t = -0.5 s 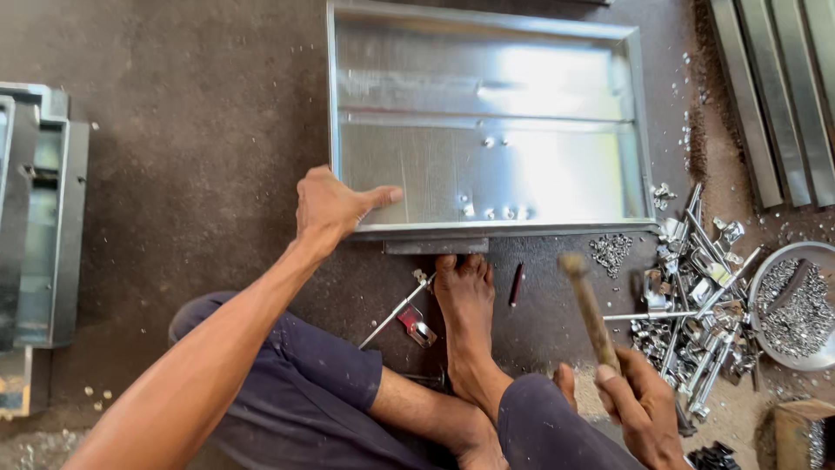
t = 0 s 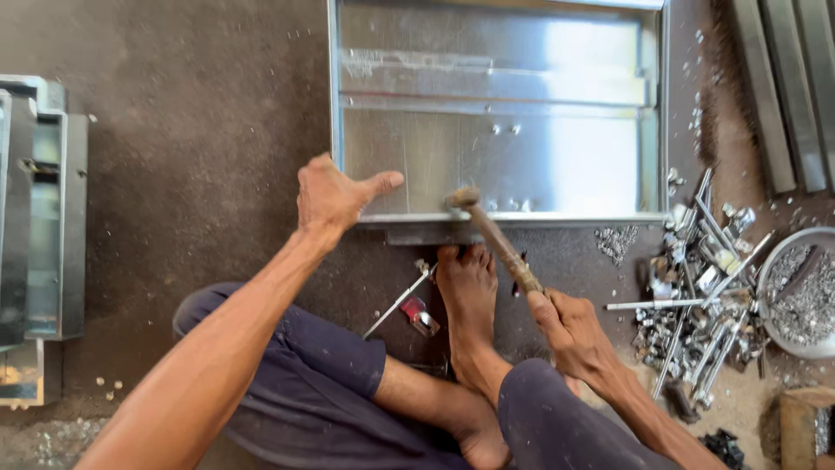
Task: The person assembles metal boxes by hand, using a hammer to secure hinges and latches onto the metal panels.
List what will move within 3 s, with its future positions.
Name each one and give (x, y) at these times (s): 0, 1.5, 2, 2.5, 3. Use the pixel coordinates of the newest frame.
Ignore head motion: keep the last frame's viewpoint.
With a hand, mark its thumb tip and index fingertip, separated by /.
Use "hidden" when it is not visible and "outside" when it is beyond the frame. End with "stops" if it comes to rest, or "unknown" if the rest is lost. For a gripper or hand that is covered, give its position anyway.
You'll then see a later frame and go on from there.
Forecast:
shiny metal box panel: (498, 111) (498, 90) (497, 163) (500, 183) (478, 198)
wooden-handled hammer: (506, 252) hidden (608, 331) stops
thin metal latch rod: (399, 302) (399, 302) (366, 279) (331, 257) (296, 233)
small red and silver latch piece: (419, 316) (419, 316) (384, 301) (349, 285) (311, 269)
left hand: (401, 181)/(359, 172) (347, 71)/(311, 90) (435, 293)/(430, 282) (380, 291)/(386, 265) (321, 222)/(310, 210)
right hand: (544, 301)/(547, 324) (565, 295)/(540, 244) (647, 227)/(621, 231) (616, 234)/(591, 218) (638, 244)/(649, 234)

